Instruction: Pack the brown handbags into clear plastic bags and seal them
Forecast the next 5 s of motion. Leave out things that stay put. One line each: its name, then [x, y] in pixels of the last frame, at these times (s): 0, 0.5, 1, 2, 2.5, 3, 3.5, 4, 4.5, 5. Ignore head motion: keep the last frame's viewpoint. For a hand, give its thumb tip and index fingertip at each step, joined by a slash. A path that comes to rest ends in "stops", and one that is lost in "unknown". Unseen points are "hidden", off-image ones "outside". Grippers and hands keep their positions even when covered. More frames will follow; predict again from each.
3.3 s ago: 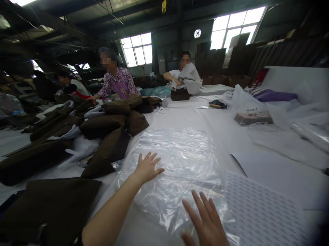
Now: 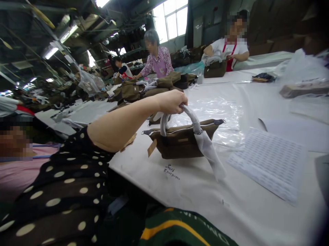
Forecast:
brown handbag with white-wrapped handles: [184, 142] [186, 149] [189, 154] [191, 157] [186, 154] [195, 173] [192, 190] [195, 186] [201, 172] [201, 181]
left hand: [181, 110]/[185, 109] [185, 118]/[190, 117] [191, 128]/[195, 125] [197, 107]/[201, 105] [204, 112]/[202, 112] outside/[203, 209] [158, 207]/[161, 179] [153, 178]/[168, 178] [171, 173]/[169, 161] [179, 174]/[180, 161]

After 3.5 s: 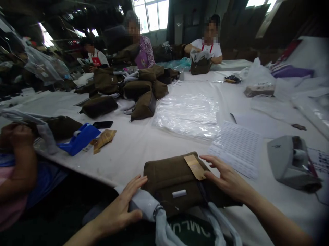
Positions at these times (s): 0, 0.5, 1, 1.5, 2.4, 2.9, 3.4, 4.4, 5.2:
brown handbag with white-wrapped handles: [177, 183] [180, 178] [185, 163] [185, 173] [186, 182] [180, 166] stops
left hand: [145, 210]/[146, 178] [137, 179]/[155, 175] [157, 170]/[155, 157] [165, 169]/[166, 156] [164, 144]/[167, 134] [172, 113]/[173, 112] [174, 126]/[174, 114] [158, 131]/[160, 132] [155, 130]/[157, 132]
right hand: [204, 170]/[199, 156] [199, 154]/[198, 145] [199, 156]/[200, 146] [203, 169]/[209, 155] [197, 149]/[196, 138] [191, 123]/[190, 118] [198, 119]/[198, 125] [200, 144]/[196, 141] [195, 128]/[190, 127]

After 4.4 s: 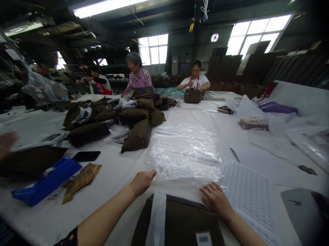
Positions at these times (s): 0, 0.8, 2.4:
left hand: [152, 176]/[155, 176] [149, 176]/[151, 178] [155, 177]/[148, 176]
right hand: [204, 196]/[199, 191] [197, 174]/[191, 172] [218, 195]/[221, 194]

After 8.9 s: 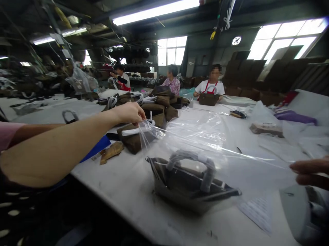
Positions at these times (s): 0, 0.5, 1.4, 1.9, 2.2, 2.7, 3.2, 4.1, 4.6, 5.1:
brown handbag with white-wrapped handles: [190, 186] [194, 171] [200, 147] [187, 178] [189, 169] stops
clear plastic bag: [200, 171] [200, 163] [200, 151] [186, 197] stops
left hand: [140, 121]/[146, 122] [134, 129]/[136, 115] [156, 132]/[158, 139] [158, 190]/[156, 200] [170, 178]/[179, 178] [252, 200]/[249, 192] [254, 197]/[253, 194] [255, 200]/[258, 196] [259, 203]/[257, 195] [252, 198]/[254, 194]

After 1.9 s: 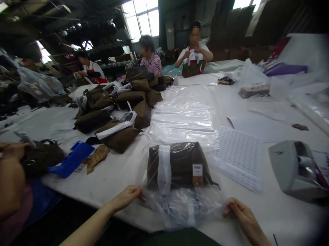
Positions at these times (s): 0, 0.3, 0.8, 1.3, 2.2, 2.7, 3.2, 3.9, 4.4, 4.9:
brown handbag with white-wrapped handles: [177, 166] [177, 157] [177, 157] [177, 157] [177, 157] [177, 157] [177, 157] [177, 157] [169, 169] [176, 168]
small white sticker: hidden hidden hidden hidden hidden hidden hidden [211, 145] [153, 150] [155, 149]
left hand: [144, 191]/[146, 199] [152, 178]/[162, 174] [243, 170]/[239, 162] [244, 167]/[244, 163] [246, 170]/[248, 164] [249, 172]/[247, 163] [243, 169]/[245, 163] [208, 191]/[211, 184] [150, 205]/[153, 204] [128, 217]/[124, 199]
right hand: [230, 200]/[228, 210] [269, 202]/[256, 198] [261, 190]/[268, 182] [258, 174]/[257, 171] [249, 173]/[249, 173] [249, 172]/[249, 172] [250, 174]/[250, 174] [211, 147]/[212, 148] [154, 150]/[156, 151] [154, 148]/[157, 140]

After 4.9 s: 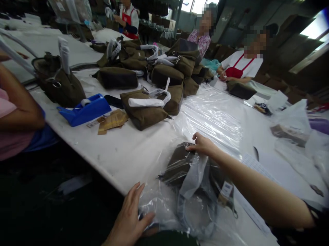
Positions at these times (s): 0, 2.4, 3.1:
brown handbag with white-wrapped handles: [198, 174] [205, 174] [215, 183]
clear plastic bag: [191, 191] [200, 186] [228, 180]
left hand: [148, 208]/[147, 187] [124, 225]/[137, 206] [212, 164]/[208, 159]
right hand: [188, 145]/[193, 138] [211, 125]/[191, 139] outside

